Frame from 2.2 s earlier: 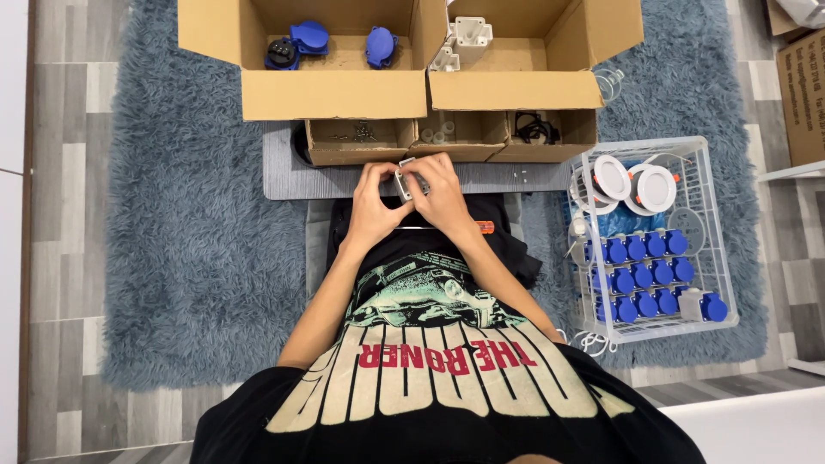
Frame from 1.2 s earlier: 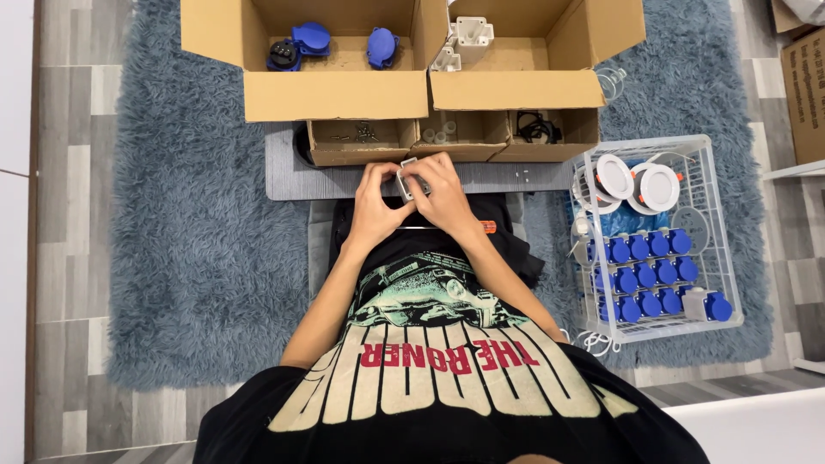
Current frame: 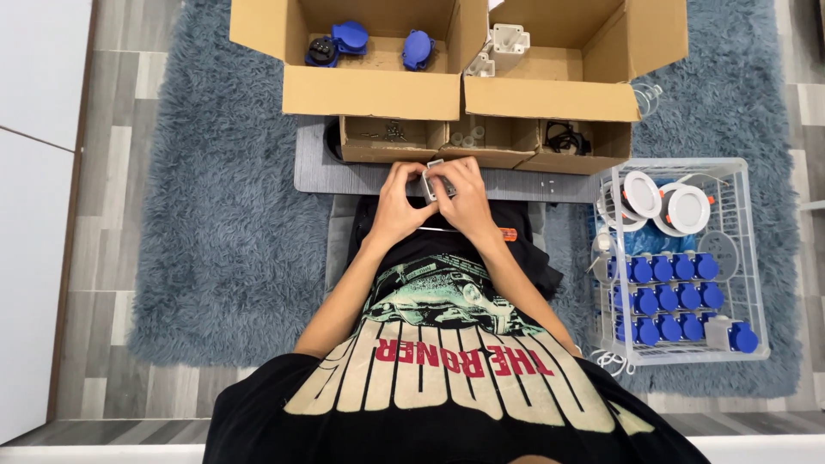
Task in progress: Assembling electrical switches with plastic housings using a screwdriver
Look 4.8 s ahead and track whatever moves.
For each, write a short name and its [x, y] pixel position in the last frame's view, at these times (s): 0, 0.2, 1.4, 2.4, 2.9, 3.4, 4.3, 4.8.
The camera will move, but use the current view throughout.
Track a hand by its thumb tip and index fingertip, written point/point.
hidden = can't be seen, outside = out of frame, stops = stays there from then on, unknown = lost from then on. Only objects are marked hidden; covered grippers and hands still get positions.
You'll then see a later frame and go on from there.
right hand: [433, 178]/[427, 175] [432, 178]/[425, 175] [443, 181]/[438, 177] [443, 183]/[440, 176] [451, 185]/[447, 180] [442, 193]/[436, 192] stops

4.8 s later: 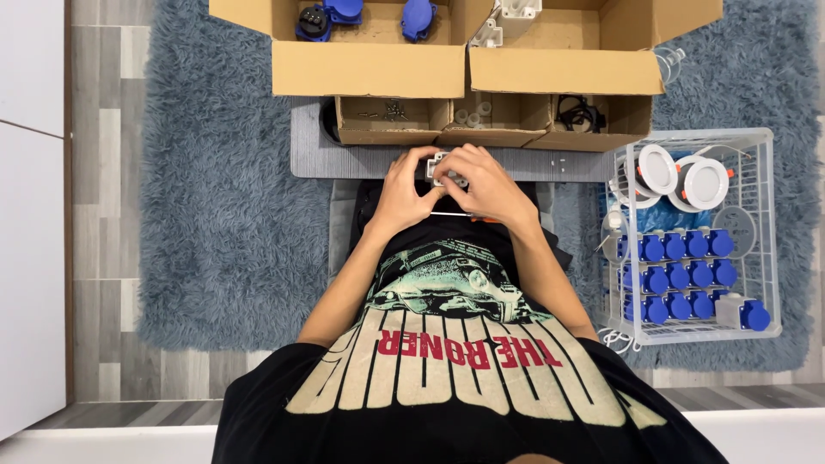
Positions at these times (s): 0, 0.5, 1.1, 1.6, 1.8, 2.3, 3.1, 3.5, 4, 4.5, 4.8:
white plastic switch housing: [447, 170] [447, 170] [447, 170] [447, 170] [448, 170] [446, 170] [447, 170] [448, 170] [448, 168] [441, 179] [438, 194]
left hand: [447, 191]/[438, 150] [447, 191]/[438, 150] [448, 192]/[438, 150] [447, 190]/[438, 150] [448, 190]/[439, 150] [448, 190]/[438, 150] [448, 190]/[438, 150] [449, 190]/[438, 149] [448, 189]/[438, 149] [442, 200]/[435, 151] [445, 219]/[446, 171]
right hand: [443, 182]/[439, 180] [443, 182]/[438, 180] [443, 181]/[440, 182] [442, 184]/[442, 184] [442, 181]/[441, 181] [442, 182]/[441, 184] [442, 182]/[441, 181] [442, 183]/[443, 183] [443, 181]/[444, 179] [464, 181]/[461, 177] [474, 175]/[472, 172]

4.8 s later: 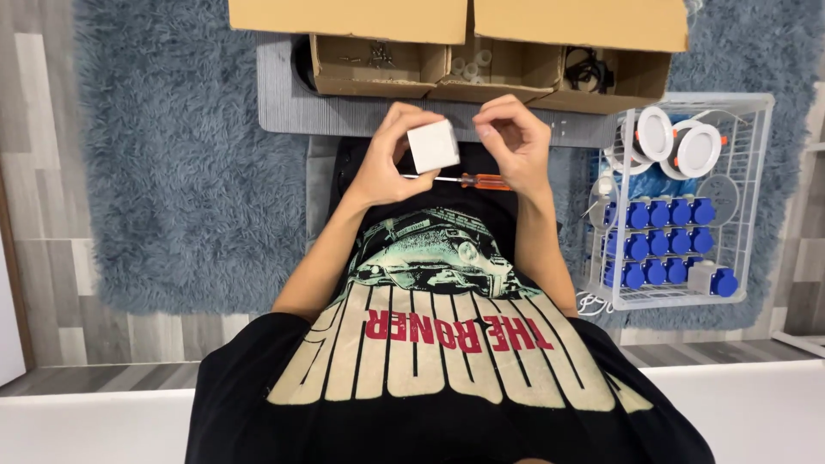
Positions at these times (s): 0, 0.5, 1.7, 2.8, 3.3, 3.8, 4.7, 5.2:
white plastic switch housing: [433, 146] [445, 124] stops
left hand: [441, 175]/[443, 119] [442, 150]/[429, 107] [439, 148]/[441, 99] stops
right hand: [476, 124]/[474, 120] [474, 117]/[472, 107] [444, 109]/[438, 102] stops

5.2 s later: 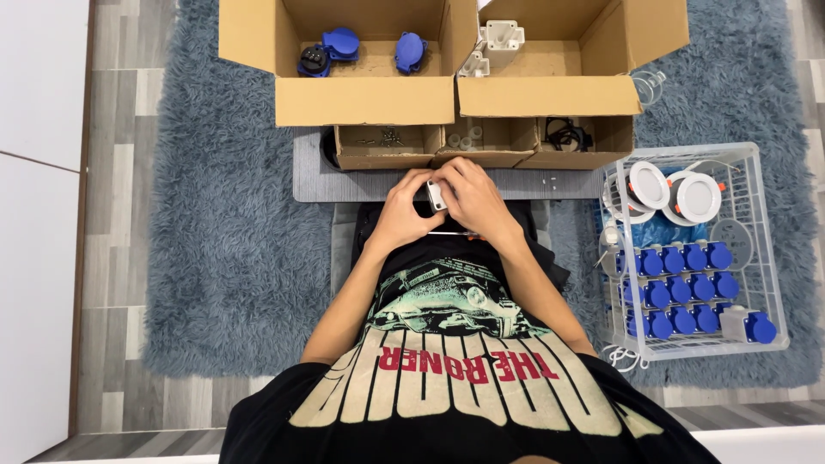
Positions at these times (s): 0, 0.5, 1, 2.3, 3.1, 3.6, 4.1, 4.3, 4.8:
white plastic switch housing: [443, 195] [443, 194] [443, 194] [443, 195] [429, 201] [446, 213] stops
left hand: [444, 216]/[439, 178] [444, 216]/[440, 177] [445, 216]/[439, 178] [444, 215]/[440, 177] [433, 217]/[419, 169] [454, 234]/[451, 199] [441, 225]/[439, 184] [450, 232]/[449, 190] [442, 226]/[439, 187]
right hand: [442, 182]/[437, 182] [442, 182]/[437, 182] [441, 181]/[437, 180] [442, 181]/[436, 180] [473, 187]/[467, 184] [475, 204]/[455, 188] [453, 238]/[453, 194] [470, 216]/[462, 179] [457, 227]/[457, 176]

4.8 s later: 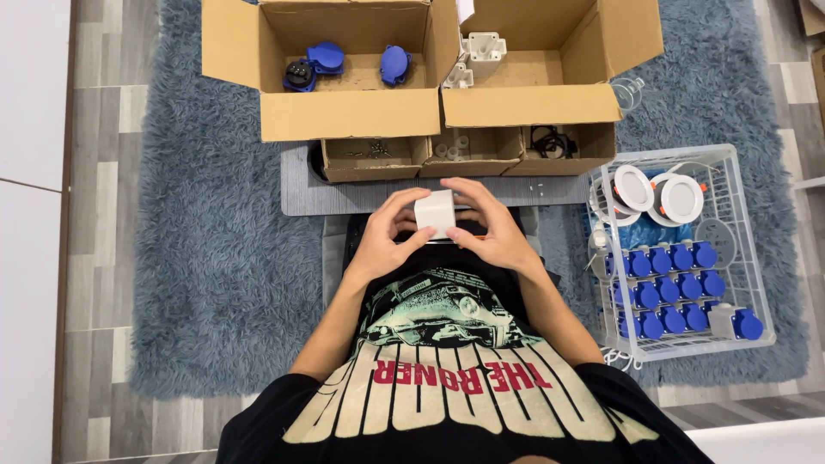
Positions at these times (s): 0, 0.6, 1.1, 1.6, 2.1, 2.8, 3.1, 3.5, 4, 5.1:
white plastic switch housing: [436, 214] [440, 216] [441, 213] [440, 213] [437, 213] [433, 210] [454, 195] [523, 57] [487, 73] [482, 77]
left hand: [432, 232]/[429, 193] [439, 240]/[430, 194] [440, 242]/[431, 193] [438, 239]/[429, 191] [434, 238]/[425, 188] [430, 231]/[425, 187] [449, 242]/[427, 181] [456, 380]/[493, 338] [415, 404]/[487, 357] [429, 417]/[501, 375]
right hand: [447, 232]/[446, 182] [455, 222]/[447, 184] [451, 226]/[445, 182] [448, 229]/[447, 178] [442, 242]/[438, 206] [447, 247]/[443, 187] [461, 209]/[455, 169] [526, 84]/[528, 33] [496, 99]/[485, 60] [708, 307]/[744, 305]

